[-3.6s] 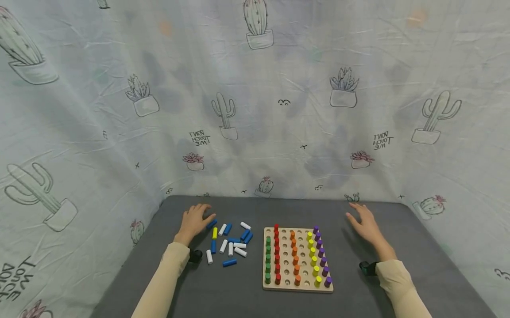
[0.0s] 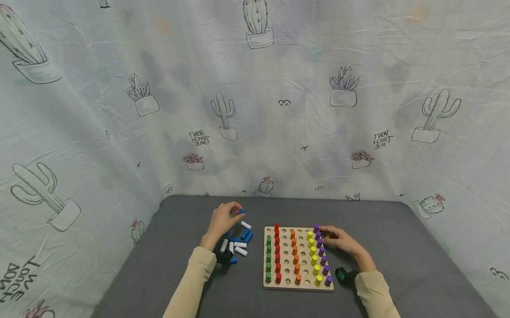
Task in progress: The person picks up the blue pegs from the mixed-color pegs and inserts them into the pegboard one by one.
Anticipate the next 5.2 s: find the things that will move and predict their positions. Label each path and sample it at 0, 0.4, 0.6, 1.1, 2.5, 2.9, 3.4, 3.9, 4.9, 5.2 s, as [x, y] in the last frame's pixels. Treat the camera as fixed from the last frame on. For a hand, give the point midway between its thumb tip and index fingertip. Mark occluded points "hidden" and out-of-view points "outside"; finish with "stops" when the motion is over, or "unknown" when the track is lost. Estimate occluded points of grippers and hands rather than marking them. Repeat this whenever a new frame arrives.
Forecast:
blue peg: [240, 212] [247, 212] [251, 213] [256, 214] [271, 212] [275, 214] [280, 216] [282, 219] [285, 226] [285, 226]
left hand: [240, 214] [247, 216] [251, 216] [255, 216] [270, 216] [275, 216] [280, 219] [282, 223] [284, 230] [284, 230]

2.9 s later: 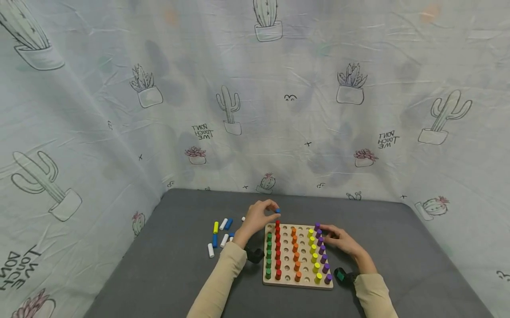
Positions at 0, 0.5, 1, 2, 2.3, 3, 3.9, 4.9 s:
blue peg: [277, 211] [282, 213] [284, 217] [286, 224] [287, 223] [288, 225] stops
left hand: [277, 214] [281, 216] [283, 220] [286, 228] [286, 227] [286, 229] [283, 225] [266, 222]

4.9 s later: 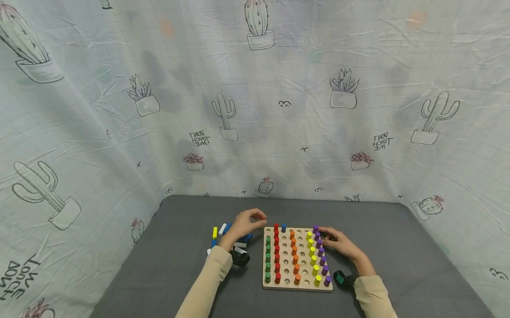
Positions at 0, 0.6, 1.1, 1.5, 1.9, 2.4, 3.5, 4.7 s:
blue peg: hidden [245, 234] [245, 234] [245, 234] [245, 234] [246, 231] [246, 228] [251, 222]
left hand: [263, 222] [258, 223] [251, 223] [247, 227] [246, 230] [246, 232] [244, 230] [249, 225]

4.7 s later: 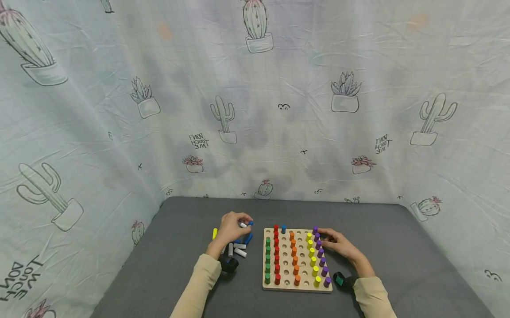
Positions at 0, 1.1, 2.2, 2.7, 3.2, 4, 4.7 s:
blue peg: [250, 223] [257, 223] [270, 226] [273, 225] [278, 227] [283, 230] [283, 231]
left hand: [249, 226] [256, 227] [269, 229] [272, 229] [277, 231] [283, 235] [283, 235]

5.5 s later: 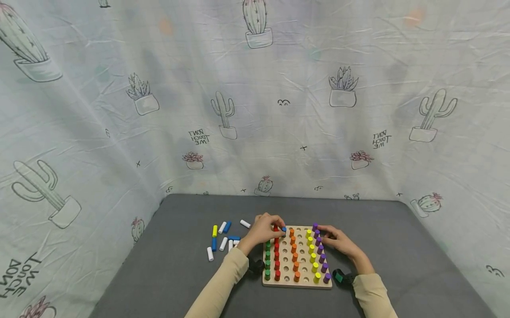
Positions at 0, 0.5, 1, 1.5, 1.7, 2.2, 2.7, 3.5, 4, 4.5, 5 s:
left hand: [282, 233] [282, 233] [282, 233] [279, 230] [278, 229] [271, 228] [265, 227] [251, 222] [248, 226] [250, 232] [250, 234]

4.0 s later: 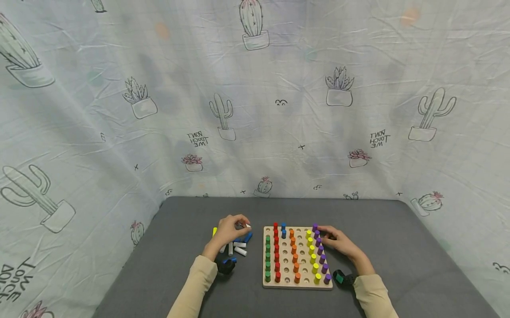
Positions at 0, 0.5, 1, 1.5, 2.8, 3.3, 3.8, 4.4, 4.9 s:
blue peg: [249, 238] [249, 238] [250, 236] [250, 234] [257, 228] [261, 226] [265, 226] [273, 229] [278, 230]
left hand: [247, 229] [249, 234] [249, 237] [249, 237] [256, 231] [260, 230] [264, 229] [273, 231] [277, 232]

